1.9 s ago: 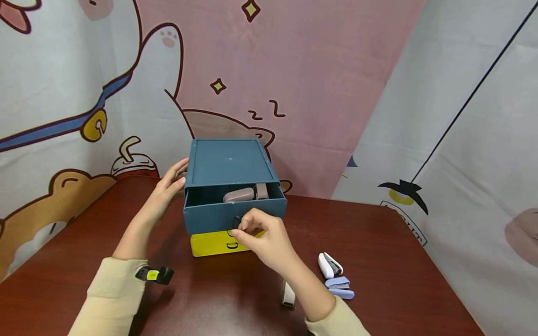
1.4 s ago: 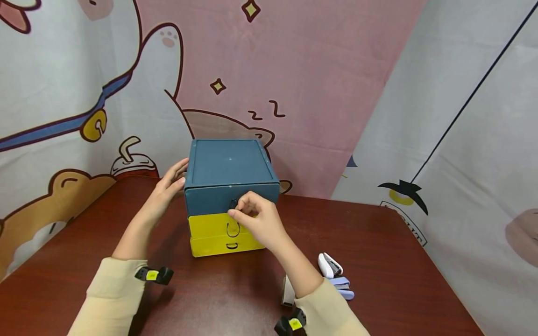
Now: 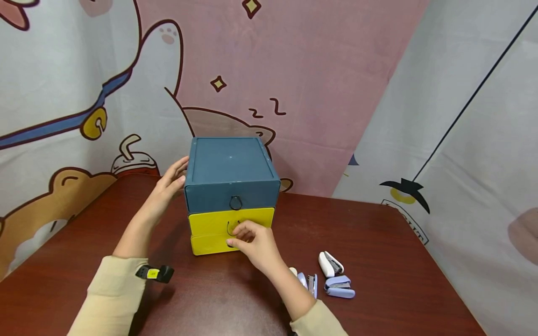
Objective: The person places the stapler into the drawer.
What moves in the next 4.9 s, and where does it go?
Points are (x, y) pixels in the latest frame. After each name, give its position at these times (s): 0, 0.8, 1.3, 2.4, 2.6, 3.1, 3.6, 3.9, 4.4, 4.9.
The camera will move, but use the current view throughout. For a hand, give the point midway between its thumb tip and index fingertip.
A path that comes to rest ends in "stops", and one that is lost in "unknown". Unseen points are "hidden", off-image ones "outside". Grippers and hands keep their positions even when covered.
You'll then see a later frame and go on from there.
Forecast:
yellow drawer: (231, 223) (233, 241) (235, 257) (235, 264) stops
white stapler: (293, 273) (293, 273) (293, 273) (293, 273) (293, 273) (293, 273) (292, 286) (291, 287) (293, 282) (303, 264)
right hand: (235, 238) (241, 260) (243, 277) (283, 284) (291, 283) (297, 281) (295, 286) (294, 286) (296, 282) (307, 265)

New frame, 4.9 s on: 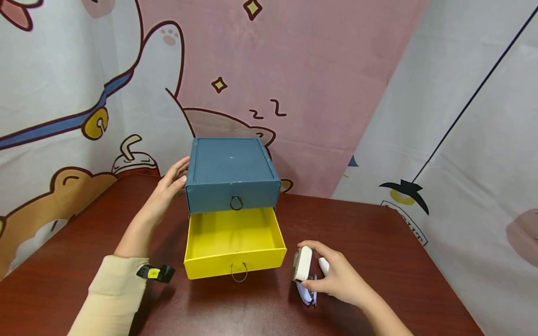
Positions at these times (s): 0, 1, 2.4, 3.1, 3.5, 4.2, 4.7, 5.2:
white stapler: (303, 264) (285, 228) (260, 238) stops
right hand: (306, 265) (289, 229) (268, 227) (301, 236) (315, 241) (332, 253) (331, 260) (328, 263)

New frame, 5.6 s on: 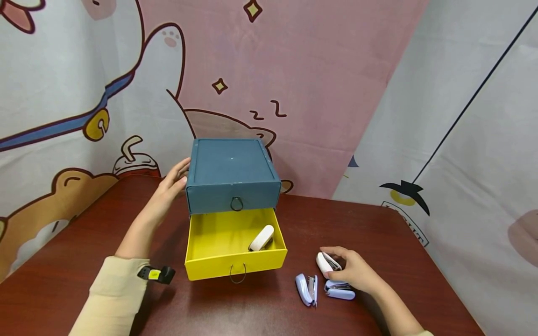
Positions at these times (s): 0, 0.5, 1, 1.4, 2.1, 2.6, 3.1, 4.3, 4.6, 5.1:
white stapler: (329, 263) (326, 255) (320, 242) (308, 236) (273, 227) (254, 231) (246, 236) (236, 248) stops
right hand: (328, 263) (327, 253) (320, 240) (308, 235) (273, 227) (254, 231) (246, 237) (292, 248) (299, 261) (308, 276)

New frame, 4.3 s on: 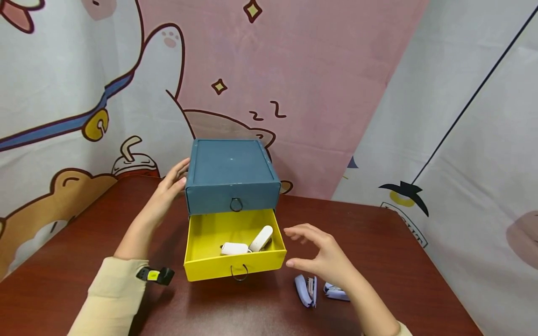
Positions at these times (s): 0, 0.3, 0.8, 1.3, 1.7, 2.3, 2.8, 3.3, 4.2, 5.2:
lavender stapler: (306, 290) (306, 290) (306, 290) (306, 290) (306, 291) (306, 294) (306, 282) (297, 259) (258, 230) (232, 233)
right hand: (291, 249) (298, 261) (307, 277) (310, 288) (308, 293) (310, 296) (308, 283) (301, 257) (259, 230) (255, 229)

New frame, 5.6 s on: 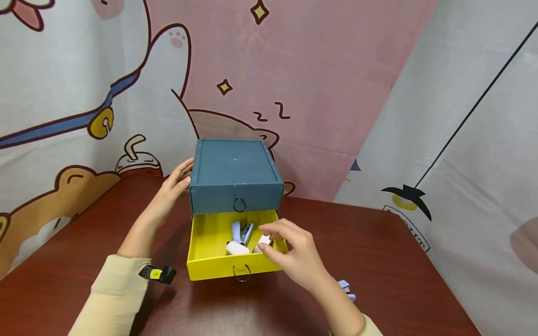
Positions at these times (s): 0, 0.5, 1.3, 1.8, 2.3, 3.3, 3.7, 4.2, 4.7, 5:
yellow drawer: (238, 265) (238, 265) (238, 266) (238, 262) (236, 244) (235, 225) stops
right hand: (264, 240) (262, 268) (248, 288) (248, 281) (244, 260) (240, 235) (248, 236) (240, 251) (240, 260) (241, 270)

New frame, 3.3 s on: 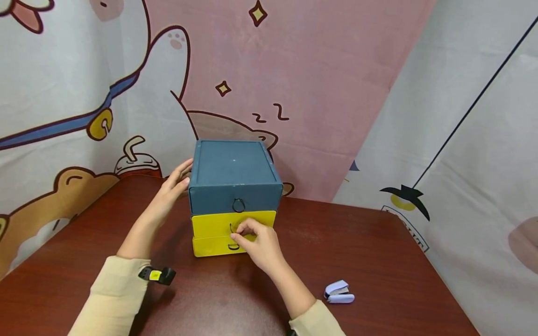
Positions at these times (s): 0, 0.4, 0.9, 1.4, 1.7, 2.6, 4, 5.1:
yellow drawer: (233, 245) (233, 245) (233, 245) (233, 247) (232, 256) (235, 280) stops
right hand: (239, 235) (247, 236) (239, 252) (239, 261) (240, 270) (245, 296) (316, 291) (341, 291)

